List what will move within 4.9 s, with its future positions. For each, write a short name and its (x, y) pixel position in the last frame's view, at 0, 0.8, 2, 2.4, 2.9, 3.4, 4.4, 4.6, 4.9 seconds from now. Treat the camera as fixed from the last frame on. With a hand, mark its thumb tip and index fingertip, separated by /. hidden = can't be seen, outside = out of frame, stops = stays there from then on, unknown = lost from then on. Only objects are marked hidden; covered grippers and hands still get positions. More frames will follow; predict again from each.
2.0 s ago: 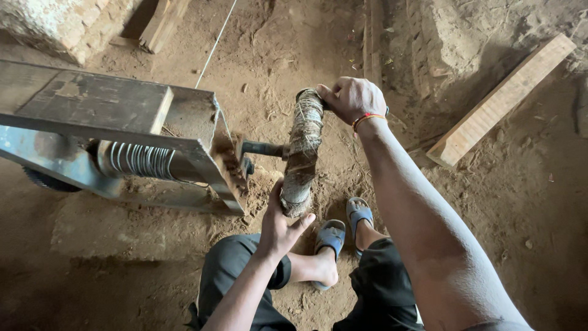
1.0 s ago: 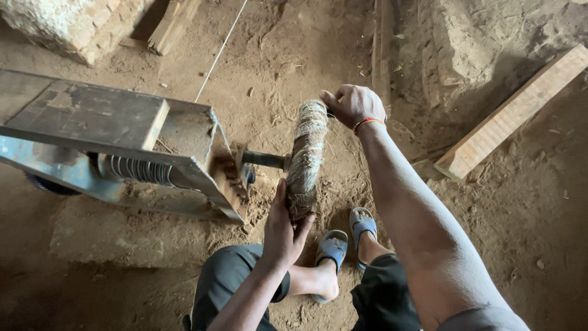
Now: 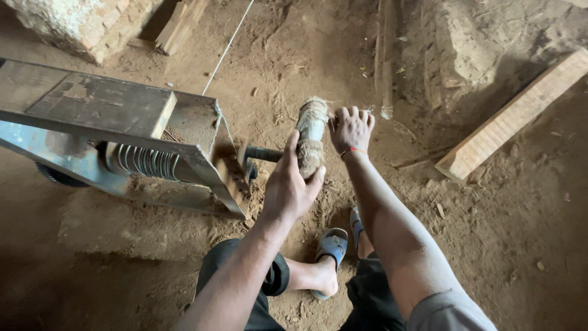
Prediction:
twine-wrapped winch handwheel with crank handle: (310, 149) (302, 162) (301, 158) (301, 153) (296, 150) (298, 150) (306, 154) stops
left hand: (322, 166)/(290, 129) (323, 135)/(296, 111) (326, 107)/(313, 107) (317, 95)/(302, 76) (308, 166)/(298, 128) (307, 141)/(301, 97) (316, 116)/(309, 109) stops
right hand: (328, 116)/(338, 116) (321, 146)/(332, 127) (314, 166)/(325, 158) (314, 170)/(323, 163) (313, 173)/(319, 168) (310, 190)/(319, 183) (308, 218)/(319, 203) (309, 222)/(320, 206) (311, 226)/(320, 208)

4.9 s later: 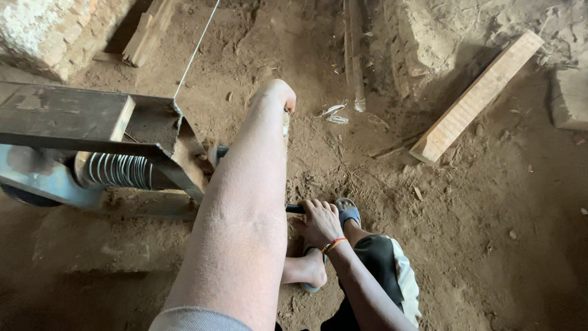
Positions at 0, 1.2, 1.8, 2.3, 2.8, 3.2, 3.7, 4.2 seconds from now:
left hand: (290, 111)/(283, 109) (296, 90)/(286, 98) (264, 218)/(266, 189) (267, 209)/(269, 188) (268, 186)/(273, 194) (267, 179)/(269, 189) (290, 173)/(248, 145) (285, 156)/(267, 124)
right hand: (293, 222)/(301, 204) (260, 152)/(283, 109) (260, 156)/(279, 113) (260, 139)/(274, 100) (264, 115)/(278, 95) (263, 110)/(275, 100) (268, 109)/(272, 106) (277, 94)/(286, 99)

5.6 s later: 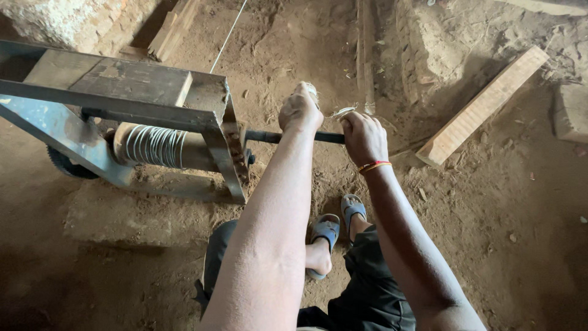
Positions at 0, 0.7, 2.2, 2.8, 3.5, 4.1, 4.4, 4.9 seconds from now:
left hand: (316, 97)/(305, 97) (316, 100)/(311, 99) (309, 148)/(310, 107) (309, 123)/(308, 87) (316, 111)/(307, 94) (314, 106)/(310, 105) (315, 100)/(308, 95) (308, 155)/(311, 119)
right hand: (345, 120)/(346, 123) (338, 97)/(348, 109) (337, 78)/(345, 88) (330, 96)/(338, 101) (324, 112)/(328, 109) (318, 122)/(324, 119) (317, 126)/(323, 124) (313, 128)/(320, 127)

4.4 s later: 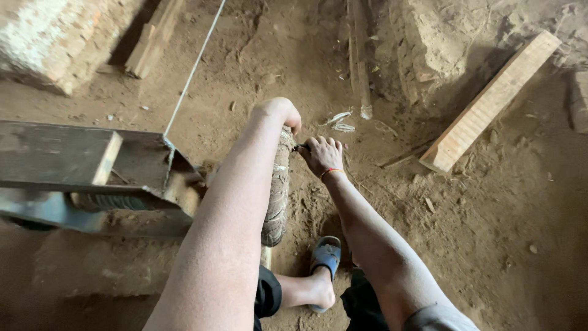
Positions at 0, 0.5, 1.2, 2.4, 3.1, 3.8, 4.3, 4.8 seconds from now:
left hand: (290, 129)/(283, 122) (282, 199)/(275, 165) (269, 155)/(275, 117) (275, 184)/(266, 148) (279, 171)/(273, 126) (287, 147)/(277, 124) (297, 135)/(290, 125) (301, 123)/(293, 122)
right hand: (300, 150)/(308, 147) (296, 153)/(305, 150) (294, 183)/(302, 180) (288, 222)/(300, 220) (295, 245)/(304, 234) (304, 256)/(308, 241) (314, 226)/(319, 223) (324, 192)/(329, 193)

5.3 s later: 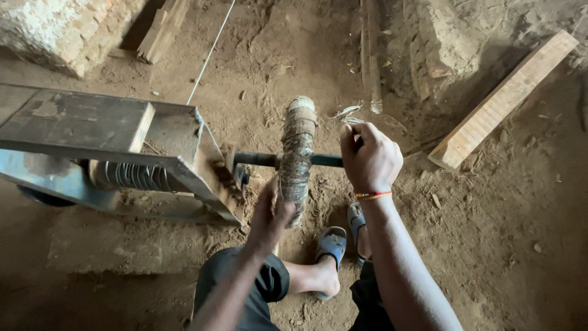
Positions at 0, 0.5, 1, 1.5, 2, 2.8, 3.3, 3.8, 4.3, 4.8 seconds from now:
twine-wrapped winch handwheel with crank handle: (297, 160) (293, 158) (292, 157) (295, 157) (295, 156) (294, 158) (287, 165) (284, 163) (283, 165) (284, 160)
left hand: (293, 203)/(285, 174) (298, 202)/(284, 183) (297, 206)/(271, 175) (302, 211)/(268, 181) (308, 193)/(274, 162) (310, 146)/(278, 118) (309, 130)/(277, 110) (309, 110)/(288, 107) (307, 106)/(291, 105) (294, 150)/(283, 115)
right hand: (345, 126)/(352, 133) (342, 102)/(352, 117) (336, 82)/(346, 93) (330, 83)/(342, 93) (327, 89)/(338, 99) (316, 115)/(327, 123) (310, 136)/(321, 134) (306, 156)/(316, 154) (304, 168)/(314, 165) (302, 173)/(311, 172)

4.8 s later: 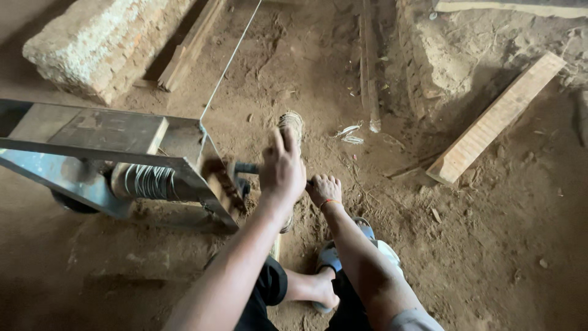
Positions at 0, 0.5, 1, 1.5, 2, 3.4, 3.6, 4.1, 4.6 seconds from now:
twine-wrapped winch handwheel with crank handle: (288, 170) (284, 170) (283, 168) (282, 168) (283, 169) (294, 170) (295, 169) (300, 170) (296, 165)
left hand: (294, 157)/(283, 126) (291, 175)/(278, 140) (288, 181)/(278, 144) (286, 169)/(284, 133) (289, 151)/(287, 115) (302, 129)/(299, 126) (304, 130)/(300, 129) (308, 134)/(302, 134) (290, 138)/(279, 117)
right hand: (305, 184)/(314, 183) (304, 195)/(312, 194) (299, 204)/(312, 204) (298, 214)/(310, 217) (301, 227)/(311, 221) (315, 227)/(318, 214) (317, 222)/(322, 208) (331, 186)/(338, 188) (336, 183)/(346, 186)

